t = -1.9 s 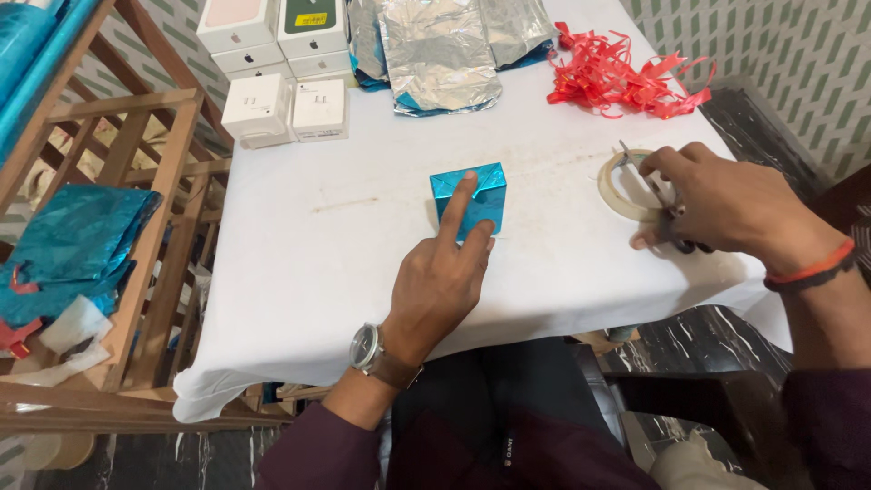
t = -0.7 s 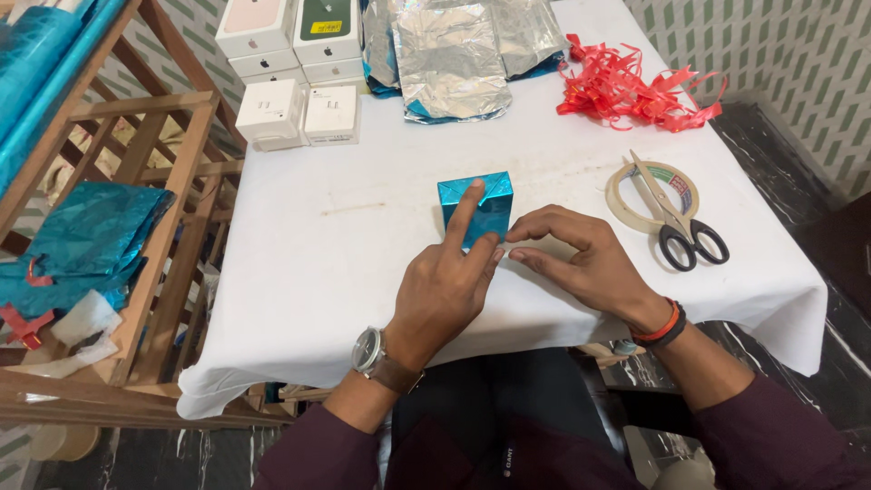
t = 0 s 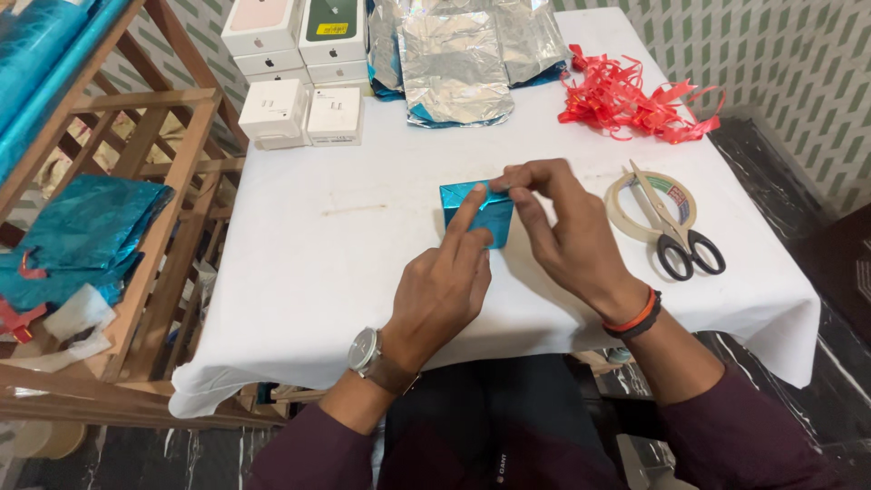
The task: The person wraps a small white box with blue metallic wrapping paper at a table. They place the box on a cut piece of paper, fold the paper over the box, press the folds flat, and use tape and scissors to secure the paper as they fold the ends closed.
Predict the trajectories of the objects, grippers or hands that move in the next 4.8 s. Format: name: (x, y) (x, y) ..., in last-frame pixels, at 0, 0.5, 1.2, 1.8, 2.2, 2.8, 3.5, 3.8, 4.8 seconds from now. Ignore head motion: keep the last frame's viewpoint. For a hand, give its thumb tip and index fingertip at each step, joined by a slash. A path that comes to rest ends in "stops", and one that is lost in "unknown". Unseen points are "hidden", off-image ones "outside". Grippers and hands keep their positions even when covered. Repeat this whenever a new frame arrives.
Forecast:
small box wrapped in blue metallic paper: (476, 212) (469, 212) (469, 211) (474, 213) (479, 216) (467, 174) (481, 220) (473, 216) (471, 220)
left hand: (482, 256)/(479, 238) (471, 250)/(451, 203) (463, 234)/(444, 185) (479, 210)/(461, 175) (479, 208)/(473, 185) (447, 188)/(419, 136) (468, 248)/(456, 191) (450, 241)/(450, 198) (437, 242)/(445, 189)
right hand: (517, 193)/(521, 181) (495, 205)/(491, 196) (490, 220)/(481, 209) (495, 226)/(501, 216) (503, 228)/(507, 215) (495, 223)/(548, 146) (503, 236)/(504, 191) (495, 238)/(506, 191) (505, 249)/(501, 222)

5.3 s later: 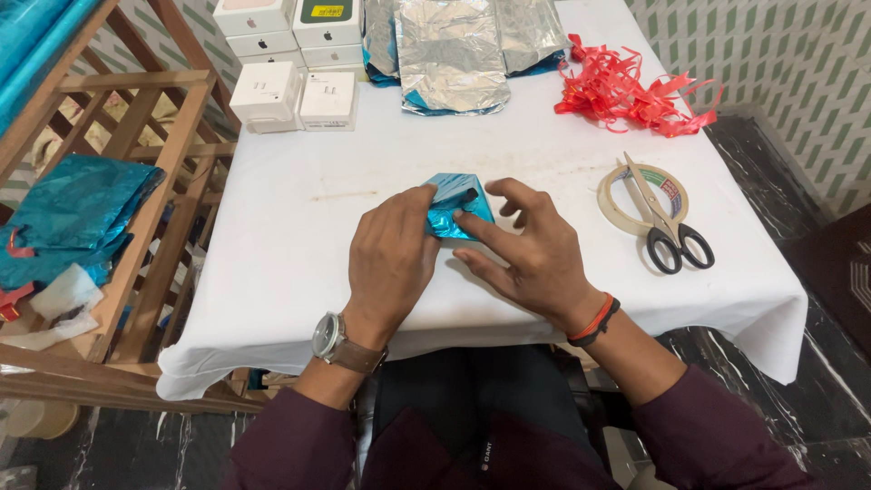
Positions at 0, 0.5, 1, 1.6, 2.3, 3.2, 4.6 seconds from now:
left hand: (428, 228)/(429, 184) (425, 234)/(430, 193) (426, 228)/(430, 193) (428, 230)/(439, 199) (430, 237)/(432, 195) (434, 244)/(441, 202) (451, 240)/(438, 207)
right hand: (457, 255)/(458, 219) (467, 245)/(486, 214) (474, 249)/(483, 237) (457, 302)/(456, 248) (460, 265)/(482, 213) (487, 237)/(491, 223) (468, 216)/(480, 212)

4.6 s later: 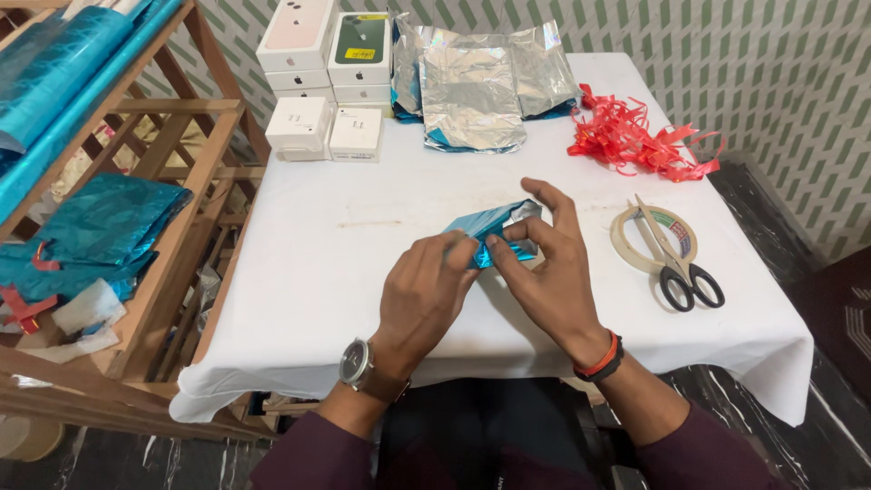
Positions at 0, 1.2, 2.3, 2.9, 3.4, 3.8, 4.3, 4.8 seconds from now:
small box wrapped in blue metallic paper: (490, 235) (512, 252) (510, 262) stops
left hand: (476, 267)/(469, 235) (499, 271)/(500, 245) (504, 276)/(502, 256) (501, 263)/(502, 253) (506, 261)/(502, 251) (508, 252)/(492, 212) (511, 261)/(499, 238) (512, 241)/(513, 235)
right hand: (494, 245)/(505, 242) (547, 268)/(542, 242) (534, 277)/(524, 257) (527, 251)/(518, 252) stops

